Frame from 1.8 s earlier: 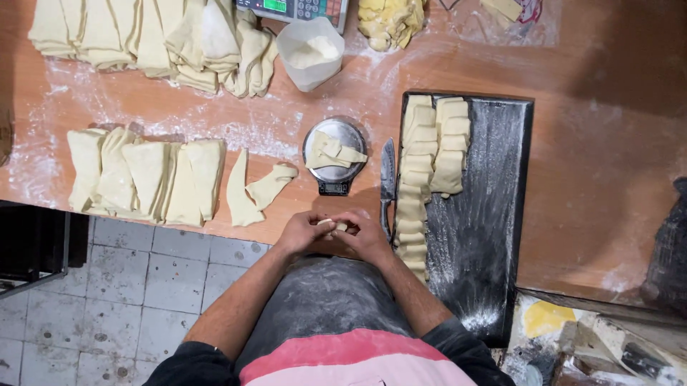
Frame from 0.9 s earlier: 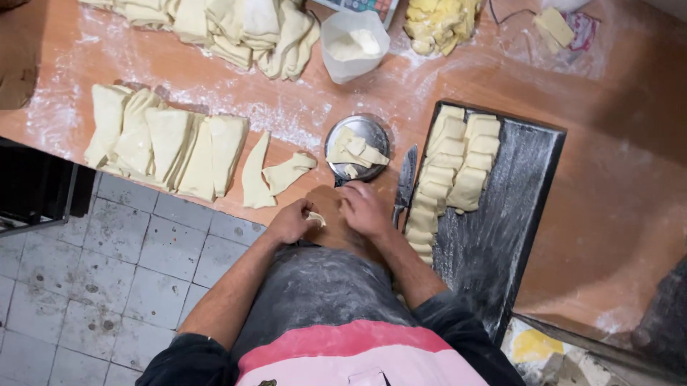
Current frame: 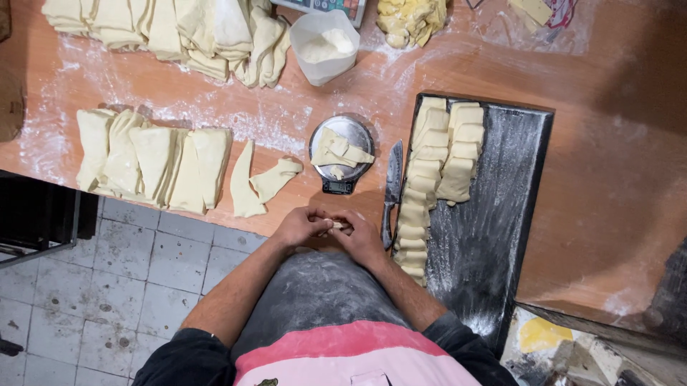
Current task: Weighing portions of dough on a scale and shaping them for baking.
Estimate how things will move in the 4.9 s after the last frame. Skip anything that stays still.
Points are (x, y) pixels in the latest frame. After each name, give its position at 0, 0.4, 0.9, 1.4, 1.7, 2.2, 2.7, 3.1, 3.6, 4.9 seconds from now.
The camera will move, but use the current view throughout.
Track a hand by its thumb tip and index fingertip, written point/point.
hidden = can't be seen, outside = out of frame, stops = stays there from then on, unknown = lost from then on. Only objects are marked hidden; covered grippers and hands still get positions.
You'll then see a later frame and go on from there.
dough triangle: (340, 151) (338, 153) (351, 147) (323, 131) (341, 146) (352, 162) (387, 195) (477, 224) (481, 196) (460, 198)
dough triangle: (213, 161) (213, 161) (213, 161) (213, 161) (213, 161) (213, 161) (213, 161) (213, 161) (213, 161) (225, 194)
small dough scrap: (334, 224) (320, 214) stops
left hand: (328, 222)/(328, 220) (313, 186)/(313, 179) (332, 160)/(340, 151) (334, 165)/(343, 141) (337, 191)/(344, 152) (334, 154)/(349, 125) (387, 195)/(381, 188) (458, 190)/(459, 194) (458, 197)/(474, 172) (211, 207)/(224, 207)
right hand: (331, 231)/(335, 216) (362, 165)/(367, 149) (346, 182)/(352, 167) (342, 156)/(341, 148) (381, 172)/(382, 152) (393, 181)/(397, 175) (389, 201)/(392, 194) (477, 234)/(486, 217) (471, 208)/(484, 194) (203, 212)/(199, 200)

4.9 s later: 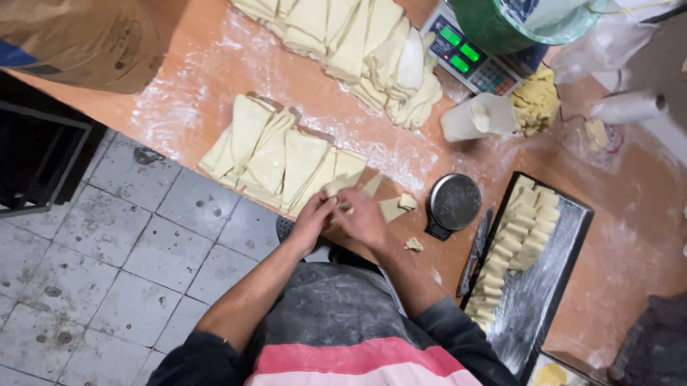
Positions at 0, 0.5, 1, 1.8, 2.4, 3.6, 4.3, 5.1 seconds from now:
dough triangle: (341, 191) (395, 225) (431, 226) (459, 193) (459, 193) (448, 192) stops
small dough scrap: (413, 246) (413, 246) (413, 246) (404, 234) hidden hidden hidden hidden
irregular dough offcut: (397, 206) (397, 206) (397, 206) (397, 206) (397, 206) (405, 260) (412, 239) (413, 251)
left hand: (332, 200)/(335, 202) (422, 201)/(411, 211) (431, 191)/(410, 199) (420, 230)/(420, 218) (417, 236)/(415, 213) (398, 259)/(401, 254) (408, 247)/(406, 227) (401, 247)/(391, 240)
right hand: (341, 204)/(344, 192) (405, 226)/(397, 206) (483, 257)/(475, 262) (486, 210)/(492, 204) (466, 207)/(466, 196) (406, 255)/(404, 250) (465, 224)/(471, 206) (416, 260)/(413, 252)

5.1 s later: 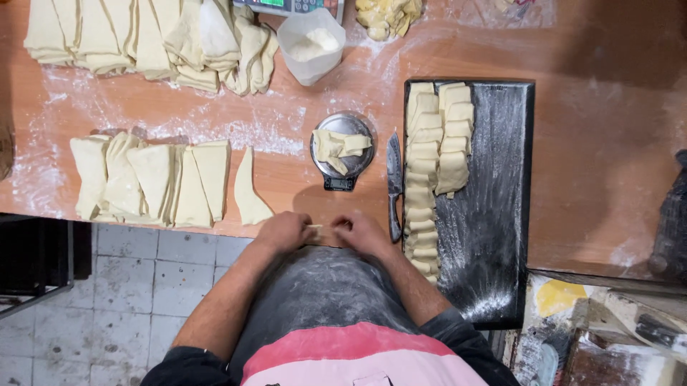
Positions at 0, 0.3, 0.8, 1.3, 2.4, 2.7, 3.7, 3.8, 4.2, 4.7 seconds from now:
dough triangle: (340, 145) (340, 145) (340, 145) (340, 145) (351, 155) (337, 147) (347, 150) (350, 151) (346, 156) (355, 152)
irregular dough offcut: (312, 231) (301, 222) (282, 207) stops
left hand: (313, 228)/(307, 224) (318, 186)/(325, 175) (334, 183)/(338, 174) (317, 222)/(321, 215) (323, 159)/(332, 144) (326, 157)/(324, 150) (321, 165)/(323, 153) (322, 166)/(323, 152) (326, 166)/(327, 158) (343, 141)/(337, 142)
right hand: (333, 234)/(333, 226) (342, 181)/(353, 165) (328, 218)/(330, 215) (321, 242)/(329, 228) (343, 188)/(350, 167) (352, 154)/(349, 146) (336, 172)/(325, 152) (332, 180)/(328, 148) (381, 156)/(380, 140) (373, 155)/(378, 150)

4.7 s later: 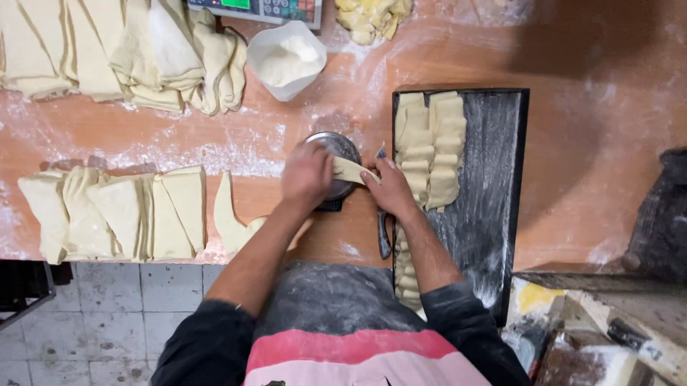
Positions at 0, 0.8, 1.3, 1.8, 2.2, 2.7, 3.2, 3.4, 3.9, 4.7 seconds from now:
dough triangle: (343, 169) (341, 180) (359, 205) (442, 232) (452, 200) (448, 213) stops
dough triangle: (187, 204) (187, 204) (187, 204) (187, 204) (187, 204) (187, 204) (187, 204) (206, 223) (191, 248) (195, 261)
left hand: (331, 162)/(324, 162) (313, 177)/(312, 151) (321, 215)/(332, 200) (428, 224)/(435, 209) (459, 191)/(469, 171) (323, 263)/(323, 251) (188, 329)/(190, 319) (179, 332)/(181, 320) (173, 258)/(182, 249) (160, 269)/(160, 264)
right hand: (363, 174)/(368, 166) (379, 193)/(386, 185) (447, 209)/(447, 202) (450, 239)/(455, 223) (458, 212)/(464, 208) (344, 207)/(343, 199) (187, 214)/(183, 191) (189, 223)/(190, 201) (174, 283)/(174, 269) (200, 292)/(195, 275)

